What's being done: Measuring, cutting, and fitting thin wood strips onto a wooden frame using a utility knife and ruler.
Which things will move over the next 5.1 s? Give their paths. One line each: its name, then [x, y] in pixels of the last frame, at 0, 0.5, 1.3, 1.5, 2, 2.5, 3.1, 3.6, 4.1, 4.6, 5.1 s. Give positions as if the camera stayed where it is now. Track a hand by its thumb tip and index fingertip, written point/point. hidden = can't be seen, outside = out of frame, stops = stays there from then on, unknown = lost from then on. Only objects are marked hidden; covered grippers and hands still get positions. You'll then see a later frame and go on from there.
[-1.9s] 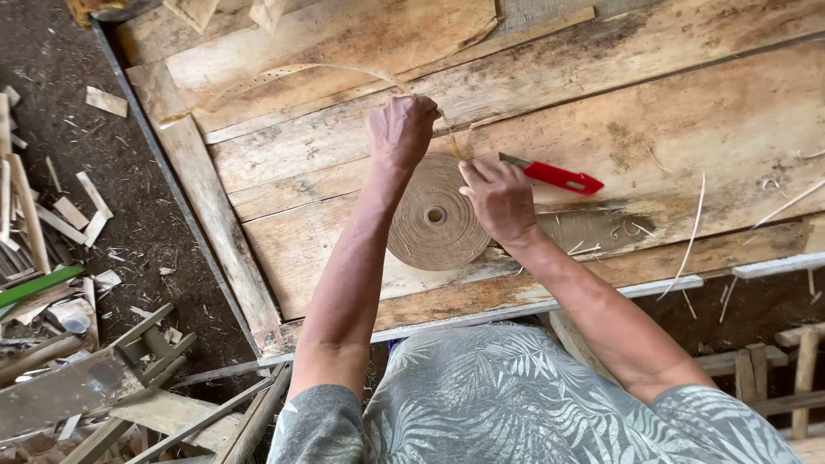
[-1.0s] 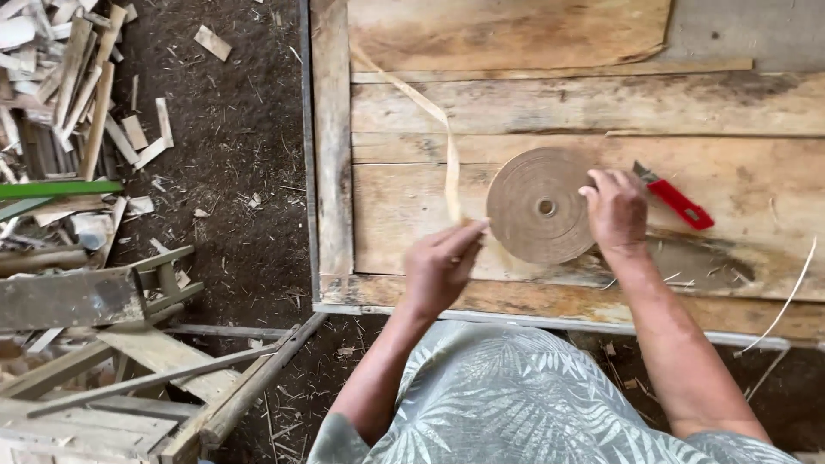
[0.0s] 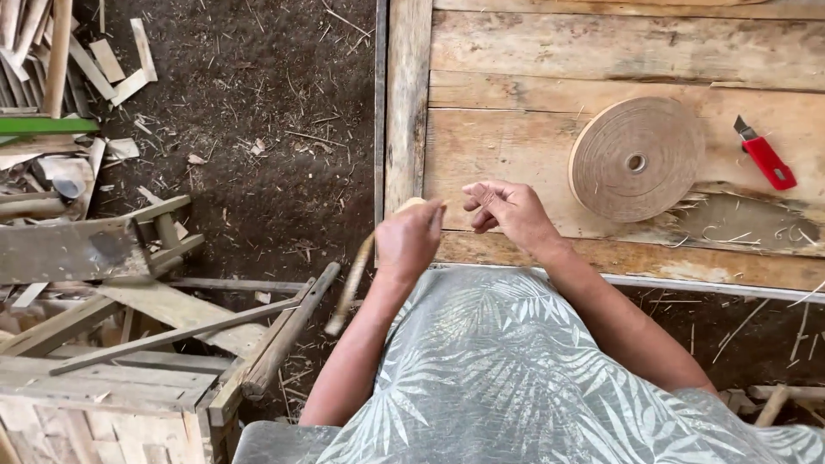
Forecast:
perforated brown paper tape strip: [366, 251] [386, 253] [366, 115] [303, 84] outside outside outside outside outside outside outside
left hand: [442, 209]/[443, 205] [458, 215]/[455, 216] [362, 127]/[366, 128] outside/[342, 2] outside outside outside outside outside outside outside
right hand: [476, 185]/[465, 190] [476, 198]/[473, 188] [424, 62]/[423, 46] outside outside outside outside outside outside outside outside

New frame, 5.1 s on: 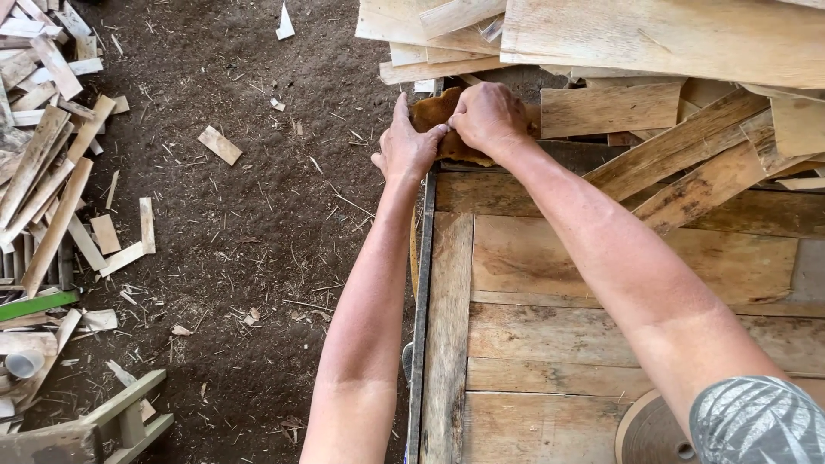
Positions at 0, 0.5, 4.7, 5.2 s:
perforated brown paper tape strip: [414, 245] [460, 126] [683, 191] [746, 183]
left hand: [444, 126]/[400, 93] [446, 129]/[401, 87] [499, 200]/[499, 199] [509, 205]/[502, 212]
right hand: [458, 117]/[458, 123] [546, 108]/[544, 131] unknown

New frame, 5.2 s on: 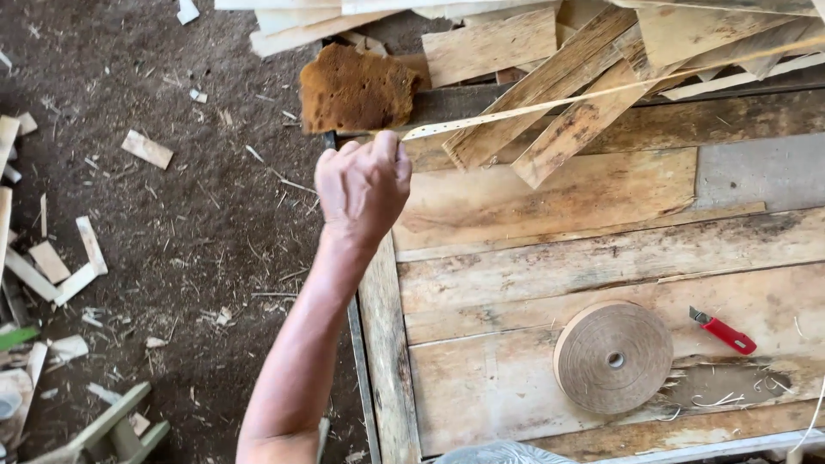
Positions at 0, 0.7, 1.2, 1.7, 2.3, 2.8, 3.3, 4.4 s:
perforated brown paper tape strip: [606, 92] [431, 309] [404, 294] [404, 287] [401, 292] [399, 296] [405, 304] [407, 319]
left hand: [397, 155]/[391, 162] outside [416, 451]/[421, 463] [415, 447]/[422, 457] [414, 445]/[420, 455] [413, 445]/[420, 451] [414, 445]/[420, 448] [419, 447]/[426, 455]

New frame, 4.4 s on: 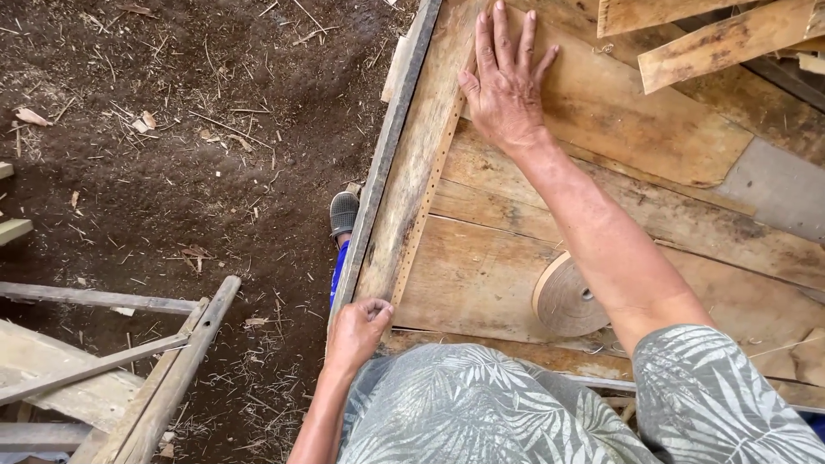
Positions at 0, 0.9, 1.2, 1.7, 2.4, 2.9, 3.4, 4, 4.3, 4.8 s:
perforated brown paper tape strip: [434, 180] [422, 201] [415, 208] [412, 211] [409, 208] [407, 212] [402, 228] [400, 239] [397, 241] [395, 246]
left hand: [393, 309]/[396, 319] [387, 305]/[390, 322] [389, 305]/[390, 316] [387, 304]/[390, 321] [388, 302]/[388, 313] [389, 304]/[390, 313] [388, 329]/[388, 343] [384, 336]/[383, 348] [384, 336]/[383, 348] [381, 339]/[381, 356]
right hand: [460, 70]/[482, 14] [421, 166]/[454, 101] [417, 188]/[448, 118] [410, 207]/[445, 138] [401, 236]/[435, 179] [393, 256]/[434, 205] [385, 270]/[433, 224] [381, 283]/[430, 237] [377, 295]/[426, 248] [371, 301]/[422, 257]

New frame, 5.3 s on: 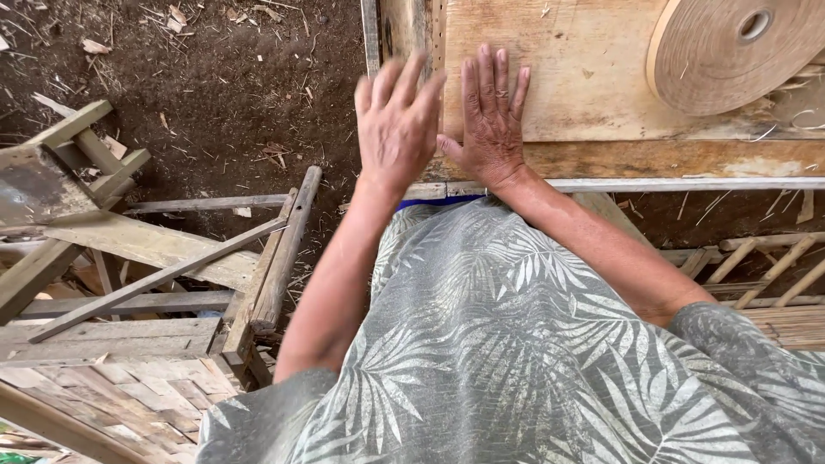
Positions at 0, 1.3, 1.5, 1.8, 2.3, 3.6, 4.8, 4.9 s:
perforated brown paper tape strip: [437, 39] outside stops
left hand: [435, 99]/[439, 71] outside outside outside outside outside outside outside
right hand: [428, 136]/[469, 61] [448, 159]/[461, 96] [460, 137]/[478, 73] [504, 37]/outside outside outside outside outside

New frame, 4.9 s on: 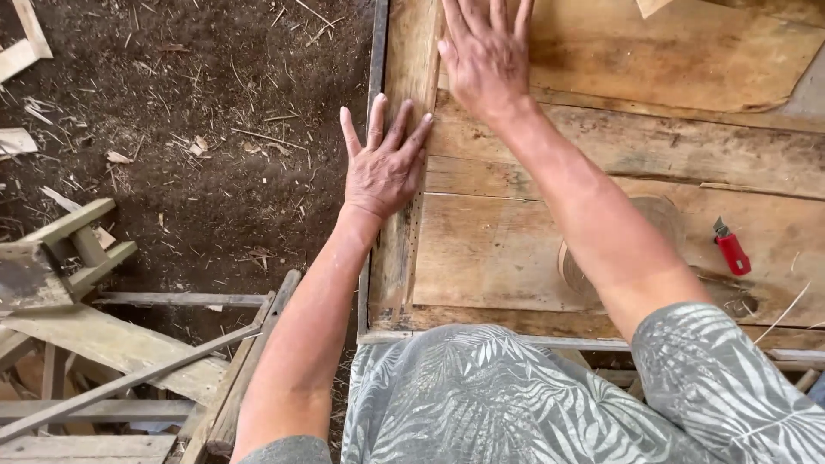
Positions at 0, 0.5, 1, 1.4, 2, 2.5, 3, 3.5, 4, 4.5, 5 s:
left hand: [426, 153]/[432, 113] [429, 150]/[434, 110] [439, 199]/[436, 114] [437, 199]/[434, 114] [434, 196]/[436, 117] [426, 190]/[428, 149] stops
right hand: [436, 43]/outside [439, 161]/[433, 124] [454, 190]/[453, 152] [460, 180]/[460, 164] [460, 169]/[459, 161] [436, 181]/[435, 150] [408, 136]/[431, 93] [404, 125]/[435, 72] [400, 80]/[438, 24] [396, 50]/outside outside

